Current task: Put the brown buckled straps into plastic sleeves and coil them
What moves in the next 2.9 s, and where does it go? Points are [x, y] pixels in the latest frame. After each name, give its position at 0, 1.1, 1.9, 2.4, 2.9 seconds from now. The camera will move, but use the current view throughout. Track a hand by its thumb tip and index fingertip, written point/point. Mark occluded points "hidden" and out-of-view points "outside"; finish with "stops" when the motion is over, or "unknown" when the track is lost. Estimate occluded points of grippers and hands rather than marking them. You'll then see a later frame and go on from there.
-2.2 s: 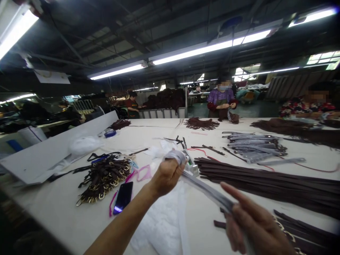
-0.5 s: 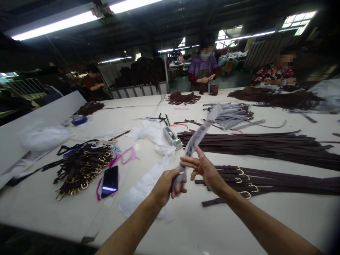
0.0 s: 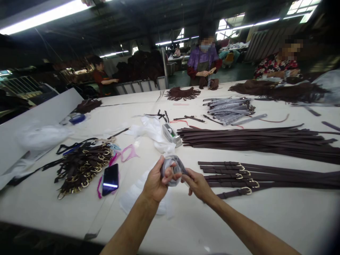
brown strap in plastic sleeve: [173, 170] [183, 186] [193, 206] [199, 205] [197, 204]
left hand: [165, 158]/[177, 165] [193, 202]/[188, 196] [202, 226]/[200, 219] [206, 225]/[203, 216] [202, 218]/[202, 215]
right hand: [183, 174]/[179, 176] [188, 195]/[190, 204] [206, 220]/[196, 212] [209, 218]/[210, 221] [209, 215]/[208, 219]

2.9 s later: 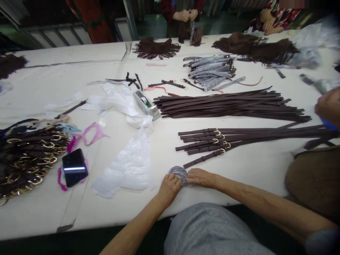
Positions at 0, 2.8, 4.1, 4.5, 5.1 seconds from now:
bunch of paper strips: hidden [307, 150] [335, 148] outside [269, 136]

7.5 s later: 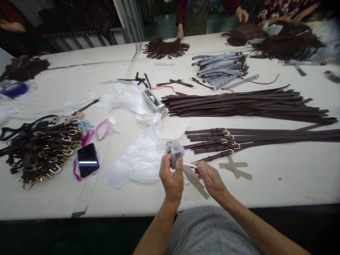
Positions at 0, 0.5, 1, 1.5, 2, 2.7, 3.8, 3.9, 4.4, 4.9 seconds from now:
brown strap in plastic sleeve: [174, 152] [176, 161] [184, 163] [182, 165] [181, 165] [182, 162] [168, 161] [170, 162] [178, 166] [171, 163]
single paper strip: [190, 166] [196, 156] [191, 158] [188, 162] [187, 163] [190, 162] [193, 162] [190, 161] [184, 164] [179, 168]
left hand: [180, 160]/[178, 157] [174, 164]/[175, 158] [176, 165]/[178, 156] [173, 163]/[177, 157] [173, 163]/[176, 158] [181, 161]/[184, 159] [166, 158]/[168, 157] [167, 158]/[170, 157] [174, 163]/[176, 160] [175, 168]/[175, 165]
right hand: [198, 167]/[192, 170] [202, 163]/[199, 151] [198, 164]/[194, 158] [195, 166]/[189, 159] [193, 164]/[187, 157] [193, 170]/[189, 159] [191, 156]/[185, 149] [190, 159]/[183, 151] [188, 169]/[182, 162] [188, 176]/[182, 174]

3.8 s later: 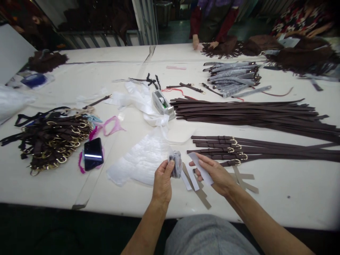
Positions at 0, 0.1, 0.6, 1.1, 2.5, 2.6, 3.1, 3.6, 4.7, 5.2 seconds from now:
brown strap in plastic sleeve: [175, 164] [177, 165] [185, 170] [177, 166] [173, 172] [173, 172] [173, 172] [173, 172] [174, 175] hidden
single paper strip: [201, 168] [198, 167] [191, 169] [185, 172] [178, 177] [176, 176] [176, 178] [177, 178] [178, 180] hidden
left hand: [174, 161]/[176, 160] [175, 161]/[177, 160] [181, 166]/[183, 163] [181, 172]/[181, 168] [176, 182]/[178, 172] [176, 182]/[178, 173] [176, 181]/[179, 176] [175, 181]/[179, 180] [173, 187]/[177, 179] unknown
right hand: [199, 161]/[193, 154] [198, 164]/[191, 155] [195, 174]/[190, 167] [194, 182]/[187, 179] [179, 178]/[176, 176] [180, 177]/[178, 179] [180, 177]/[179, 180] [182, 180]/[178, 180] [180, 115]/[178, 116] [166, 101]/[167, 103]

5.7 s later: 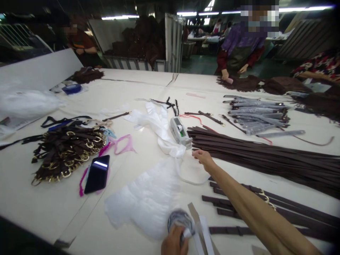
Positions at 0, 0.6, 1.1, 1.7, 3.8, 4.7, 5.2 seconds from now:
brown strap in plastic sleeve: hidden [190, 205] [192, 211] [211, 217] hidden hidden hidden
single paper strip: hidden [197, 219] [203, 223] [219, 227] hidden hidden hidden
brown buckled strap: [261, 192] [261, 192] [261, 192] [261, 192] [261, 192] [261, 190] [271, 182]
long translucent plastic sleeve: [190, 180] [190, 180] [190, 180] [190, 180] [190, 180] [201, 172] [197, 185]
right hand: [192, 150]/[192, 152] [204, 223]/[208, 229] [213, 235]/[213, 232] [231, 235]/[242, 195] [316, 223]/[305, 215] [244, 189]/[240, 182] [252, 178]/[251, 172]

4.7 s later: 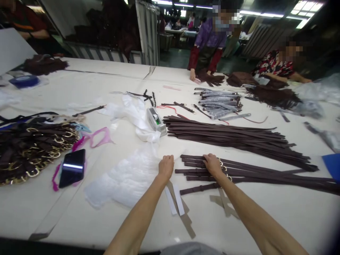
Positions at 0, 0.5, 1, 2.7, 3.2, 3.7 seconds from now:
brown buckled strap: [218, 160] [221, 151] hidden hidden hidden [248, 167]
long translucent plastic sleeve: [176, 156] [168, 164] [168, 167] hidden hidden [247, 204]
left hand: [173, 162]/[175, 160] [165, 170]/[165, 174] [163, 161]/[166, 151] [149, 144]/[149, 139] [143, 141]/[144, 138] [249, 201]/[245, 185]
right hand: [205, 161]/[203, 157] [206, 149]/[207, 145] unknown

